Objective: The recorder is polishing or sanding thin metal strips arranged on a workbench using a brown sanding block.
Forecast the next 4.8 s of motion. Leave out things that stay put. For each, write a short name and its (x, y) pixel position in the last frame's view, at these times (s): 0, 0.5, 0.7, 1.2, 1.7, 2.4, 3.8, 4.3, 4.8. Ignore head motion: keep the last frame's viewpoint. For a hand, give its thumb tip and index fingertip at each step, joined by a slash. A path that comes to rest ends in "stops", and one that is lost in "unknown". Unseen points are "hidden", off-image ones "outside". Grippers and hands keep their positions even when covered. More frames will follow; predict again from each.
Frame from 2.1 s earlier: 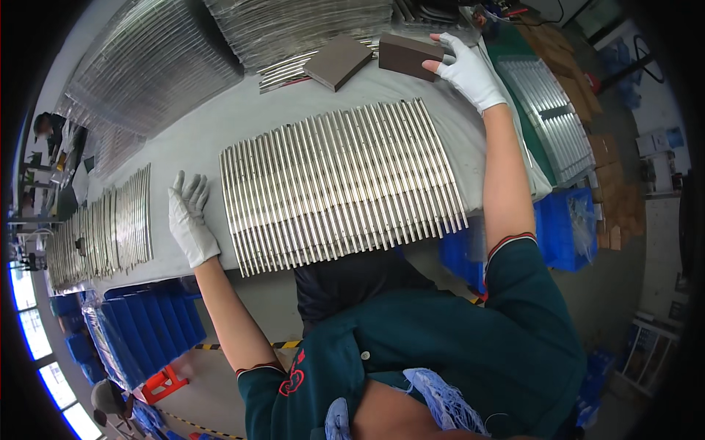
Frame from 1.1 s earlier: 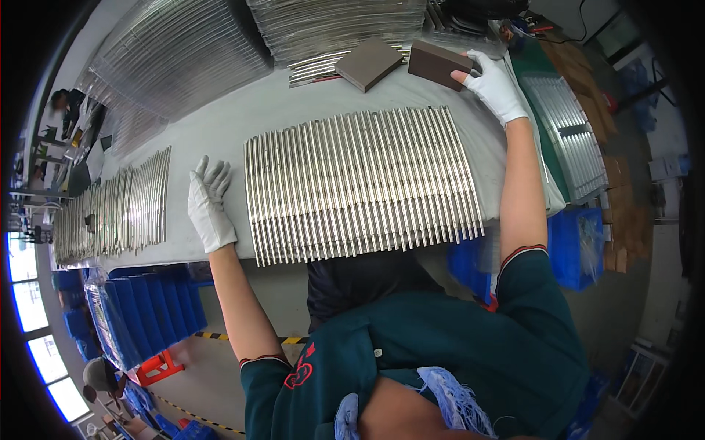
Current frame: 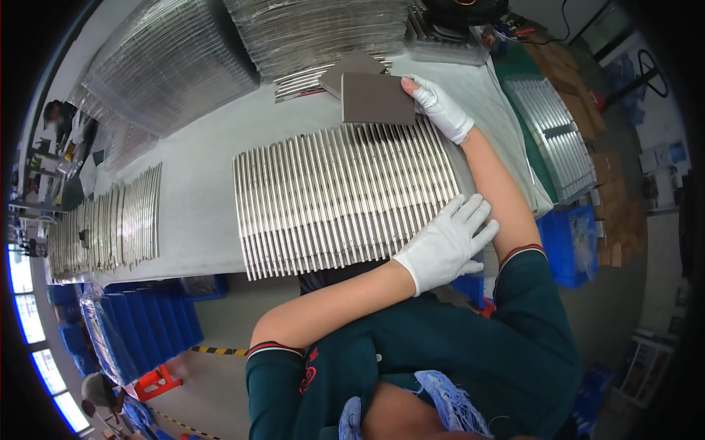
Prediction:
brown sanding block: (378, 99) (395, 74) (396, 71) (388, 100) (393, 94) (432, 155) (406, 44) (412, 40) (419, 42)
left hand: (481, 261)/(491, 219) (446, 256)/(451, 213) (412, 250)/(423, 207) (409, 247)/(423, 208) (428, 259)/(427, 217) (432, 258)/(428, 218) (434, 262)/(429, 212) (429, 258)/(425, 208) (160, 217)/(173, 188)
right hand: (401, 77)/(388, 89) (424, 65)/(404, 71) (426, 67)/(415, 63) (406, 109)/(402, 84) (408, 107)/(402, 63) (455, 164)/(437, 132) (430, 65)/(434, 23) (426, 55)/(438, 31) (429, 60)/(451, 31)

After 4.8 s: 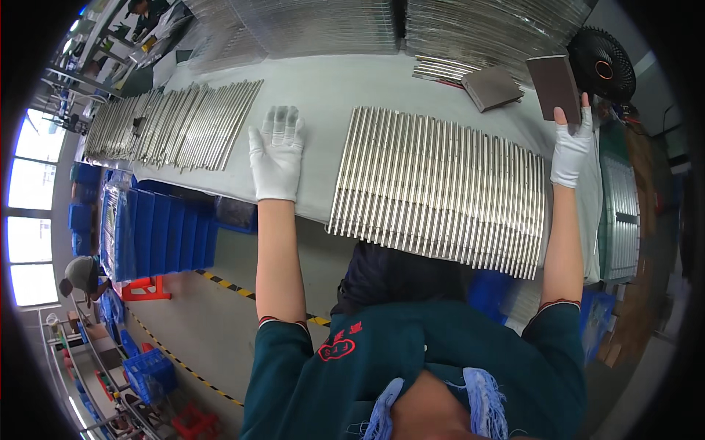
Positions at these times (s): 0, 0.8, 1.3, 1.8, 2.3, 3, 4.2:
right hand: (556, 107)/(581, 91) (550, 107)/(574, 95) (545, 105)/(573, 92) (541, 106)/(564, 96) stops

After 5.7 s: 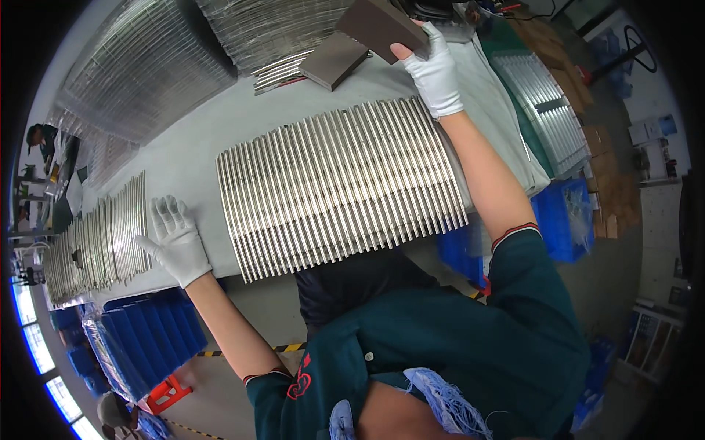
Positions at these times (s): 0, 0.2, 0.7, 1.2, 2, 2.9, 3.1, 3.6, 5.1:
left hand: (137, 240)/(153, 202) (135, 240)/(154, 202) (136, 240)/(156, 200) (139, 236)/(157, 197) (145, 228)/(163, 196) (146, 227)/(163, 196) (144, 228)/(161, 196) (145, 227)/(159, 197) (149, 221)/(164, 192)

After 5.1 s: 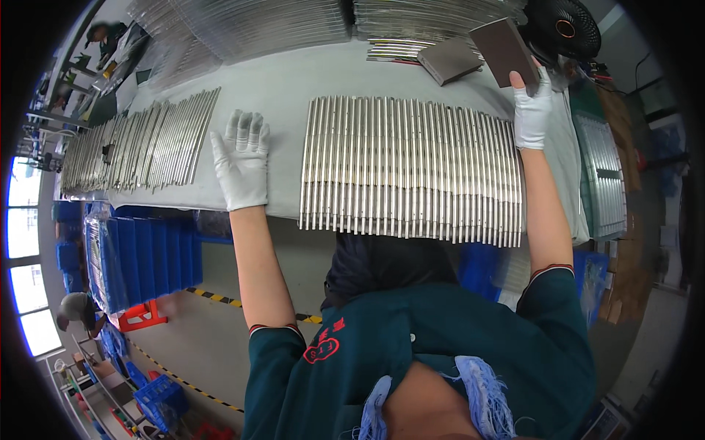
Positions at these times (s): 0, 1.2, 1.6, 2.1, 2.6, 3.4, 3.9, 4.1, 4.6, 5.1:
brown sanding block: (504, 53) (499, 52) (501, 52) (506, 52) (510, 54) (511, 54) (509, 54) (508, 53) (507, 52) (488, 56)
right hand: (510, 71)/(528, 58) (502, 71)/(524, 55) (505, 71)/(525, 56) (511, 71)/(530, 56) (515, 72)/(533, 59) (518, 70)/(543, 57) (516, 70)/(536, 56) (515, 70)/(535, 57) (515, 71)/(536, 57) (501, 71)/(516, 54)

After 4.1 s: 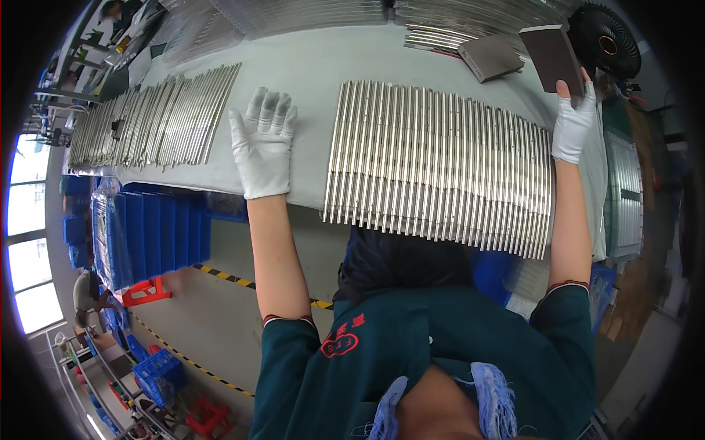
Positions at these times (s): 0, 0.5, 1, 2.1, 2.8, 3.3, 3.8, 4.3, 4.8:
brown sanding block: (552, 59) (551, 59) (533, 60) (397, 144) (435, 149) (557, 60) (552, 57) (556, 58) (560, 59)
left hand: (227, 115)/(262, 93) (225, 114)/(261, 92) (237, 109)/(268, 90) (296, 102)/(331, 83) (288, 103)/(327, 86) (244, 120)/(287, 93) (241, 119)/(281, 93) stops
right hand: (558, 79)/(578, 69) (558, 80)/(579, 68) (546, 78)/(560, 62) (428, 162)/(392, 128) (464, 168)/(427, 130) (553, 78)/(586, 64) (549, 79)/(579, 66) unknown

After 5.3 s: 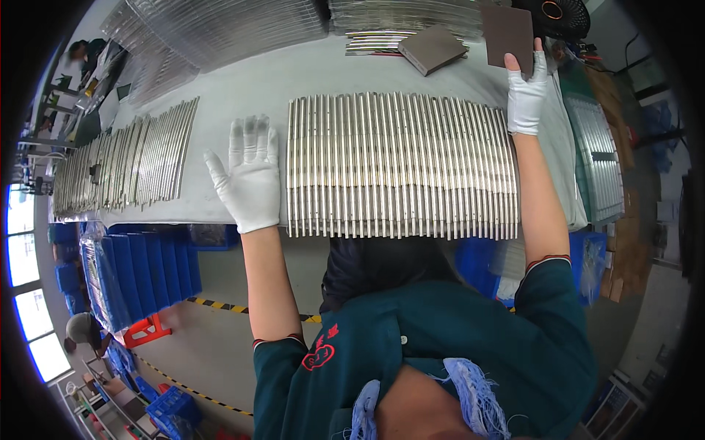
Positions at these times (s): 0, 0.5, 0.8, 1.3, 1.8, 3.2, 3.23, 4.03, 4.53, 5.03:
brown sanding block: (508, 38) (505, 38) (508, 39) (507, 37) (510, 37) (518, 37) stops
small bunch of metal strips: hidden hidden hidden hidden hidden (288, 186) (285, 186) (253, 163) stops
bunch of metal strips: hidden hidden hidden hidden hidden (352, 162) (352, 162) (327, 175) (345, 175) (312, 180)
left hand: (204, 154)/(236, 123) (203, 154)/(237, 123) (203, 154)/(238, 124) (203, 153)/(235, 123) (272, 118)/(274, 103) (341, 119)/(322, 77) (335, 117)/(315, 76) (374, 124)/(363, 82) (418, 129)/(409, 83) (386, 117)/(381, 71)
right hand: (504, 54)/(535, 38) (502, 54)/(532, 38) (504, 55)/(535, 39) (503, 53)/(532, 38) (507, 53)/(537, 38) (515, 51)/(543, 43) stops

